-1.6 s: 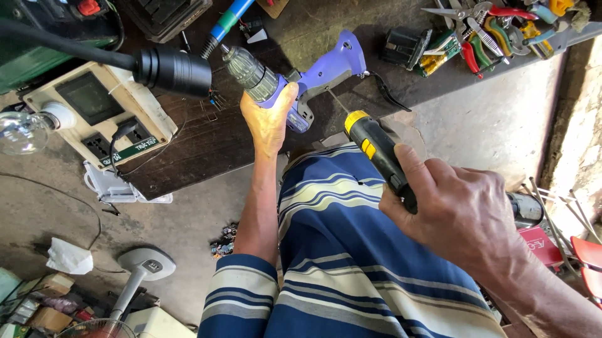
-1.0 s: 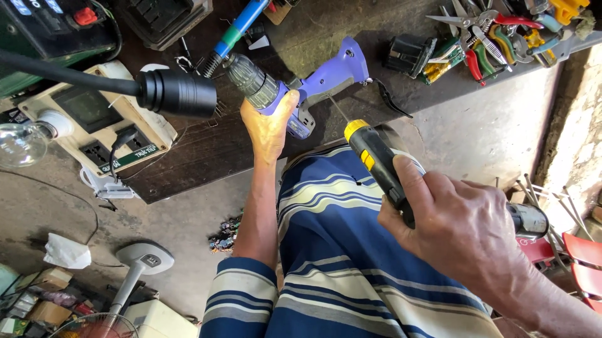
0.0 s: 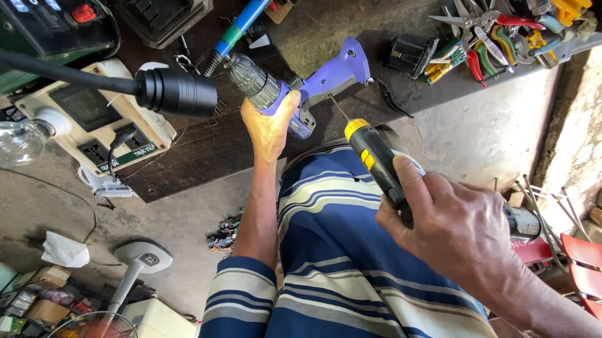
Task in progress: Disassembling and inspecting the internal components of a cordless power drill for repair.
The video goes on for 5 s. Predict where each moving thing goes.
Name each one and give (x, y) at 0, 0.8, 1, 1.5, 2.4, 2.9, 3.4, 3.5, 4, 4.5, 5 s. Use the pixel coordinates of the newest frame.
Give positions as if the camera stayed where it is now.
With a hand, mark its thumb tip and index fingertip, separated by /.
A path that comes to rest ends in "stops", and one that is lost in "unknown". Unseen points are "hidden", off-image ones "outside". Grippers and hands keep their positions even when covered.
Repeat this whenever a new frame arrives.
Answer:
purple cordless drill: (299, 93) (299, 92) (294, 93) (287, 89) (284, 86) (285, 85) (291, 92) (289, 90) (283, 84) stops
black and yellow electric screwdriver: (390, 177) (383, 182) (403, 189) (427, 182) (426, 175) (421, 180) (419, 170) (415, 168) (414, 152) (408, 149) (407, 149)
left hand: (297, 92)/(289, 100) (296, 91)/(286, 95) (287, 89)/(277, 97) (282, 86)/(268, 88) (282, 81)/(265, 77) (281, 82)/(264, 76) (282, 87)/(271, 98) (281, 86)/(269, 98) (276, 81)/(260, 85) stops
right hand: (386, 192)/(400, 159) (378, 201)/(397, 161) (400, 206)/(414, 168) (418, 199)/(439, 170) (410, 195)/(437, 164) (415, 195)/(433, 170) (413, 185)/(431, 150) (410, 185)/(428, 148) (406, 175)/(423, 127) (405, 172)/(420, 124) (404, 169)/(417, 126)

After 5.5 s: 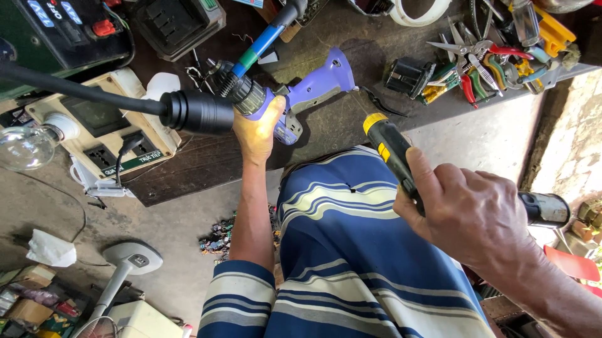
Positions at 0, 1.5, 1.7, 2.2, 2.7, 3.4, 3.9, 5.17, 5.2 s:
purple cordless drill: (288, 100) (295, 131) (295, 132) (294, 127) (293, 126) (292, 124) (296, 132) (289, 123) (289, 123)
black and yellow electric screwdriver: (403, 167) (410, 225) (414, 212) (411, 208) (412, 208) (409, 207) (400, 201) (406, 140) (406, 140)
left hand: (281, 100)/(266, 97) (290, 128)/(279, 127) (292, 129)/(282, 131) (294, 126)/(276, 115) (293, 125)/(275, 115) (292, 124)/(276, 115) (290, 127)/(279, 128) (285, 116)/(272, 118) (285, 116)/(272, 120)
right hand: (398, 189)/(412, 148) (401, 244)/(423, 216) (404, 234)/(428, 205) (398, 229)/(423, 202) (401, 226)/(425, 199) (396, 228)/(416, 200) (392, 217)/(409, 173) (401, 169)/(411, 115) (401, 169)/(411, 115)

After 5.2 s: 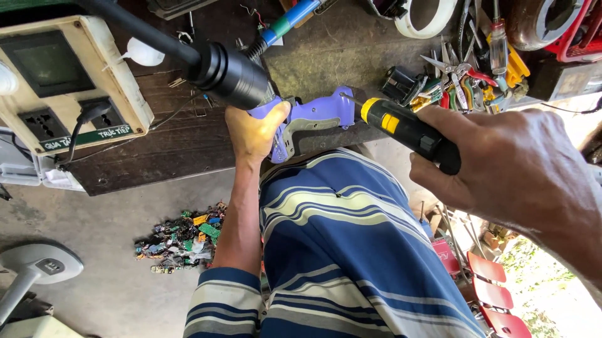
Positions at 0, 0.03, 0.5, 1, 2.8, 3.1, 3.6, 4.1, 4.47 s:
purple cordless drill: (290, 113) (289, 112) (291, 112) (292, 113) (270, 107) (281, 111) (301, 141) (304, 135) (302, 132)
black and yellow electric screwdriver: (421, 139) (421, 138) (422, 141) (420, 144) (340, 152) (311, 124) hidden hidden hidden
left hand: (286, 104)/(272, 105) (286, 104)/(272, 107) (287, 105)/(270, 107) (288, 105)/(266, 91) (253, 123)/(249, 109) (267, 112)/(260, 107) (296, 143)/(288, 123) (303, 141)/(291, 129) (305, 143)/(290, 127)
right hand: (415, 166)/(427, 115) (415, 166)/(427, 115) (418, 166)/(425, 115) (415, 169)/(424, 116) (354, 157)/(336, 150) (335, 114)/(317, 112) (307, 137)/(311, 136) (309, 130)/(316, 121) (313, 125)/(305, 114)

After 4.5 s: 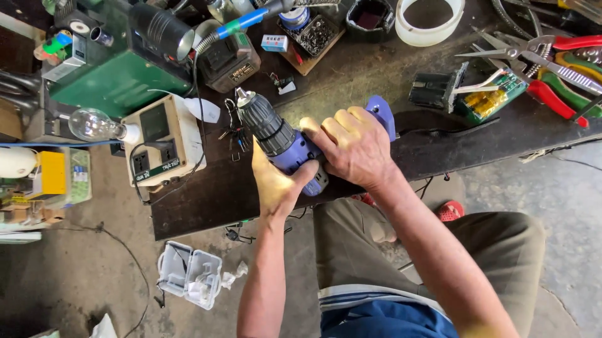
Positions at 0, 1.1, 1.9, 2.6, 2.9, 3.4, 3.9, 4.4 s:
purple cordless drill: (309, 147) (313, 146) (314, 145) (315, 143) (315, 143) (306, 143) (298, 143) (282, 163)
black battery cap with wired circuit board: (464, 92) (464, 92) (464, 92) (464, 92) (464, 92) (464, 92) (461, 96) (458, 109)
left hand: (316, 162)/(289, 137) (321, 161)/(297, 135) (319, 153)/(297, 137) (325, 154)/(307, 138) (321, 153)/(296, 133) (321, 155)/(296, 133) (293, 144)/(286, 141) (260, 154)/(283, 134)
right hand: (326, 143)/(303, 120) (330, 134)/(314, 119) (334, 134)/(317, 124) (322, 135)/(314, 122) (324, 140)/(313, 119) (312, 156)/(317, 122) (451, 122)/(479, 68) (433, 129)/(468, 74)

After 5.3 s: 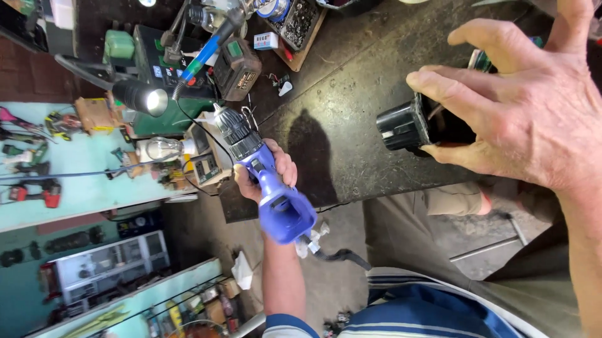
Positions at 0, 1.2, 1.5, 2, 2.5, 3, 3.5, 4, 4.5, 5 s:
purple cordless drill: (266, 177) (303, 144) (299, 141) (296, 155) (296, 164) (301, 162) (301, 159) (302, 163) (297, 167) (306, 158)
black battery cap with wired circuit board: (428, 120) (394, 126) (373, 131) (388, 123) (391, 119) (395, 115) (390, 115) (383, 114) (376, 119) (391, 106)
left hand: (237, 171)/(275, 152) (281, 136)/(290, 142) (281, 138)/(292, 141) (293, 156)/(289, 151) (285, 166)/(286, 162) (292, 166)/(289, 162) (296, 160)/(292, 147) (306, 164)/(288, 147) (278, 175)/(282, 147) (298, 161)/(290, 144)
right hand: (413, 134)/(419, 73) (412, 130)/(367, 98) (342, 188)/(360, 112) (351, 152)/(381, 119) (349, 144)/(374, 111) (364, 140)/(383, 109) (360, 139)/(374, 111) (359, 146)/(371, 117) (318, 164)/(283, 147) (310, 161)/(299, 145)

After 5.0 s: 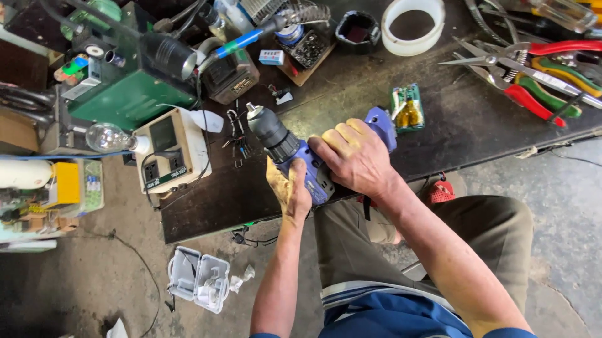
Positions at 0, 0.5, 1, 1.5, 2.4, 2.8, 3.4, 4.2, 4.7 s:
left hand: (303, 158)/(296, 142) (315, 165)/(299, 146) (326, 163)/(302, 144) (321, 162)/(301, 146) (311, 156)/(301, 147) (318, 156)/(307, 145) stops

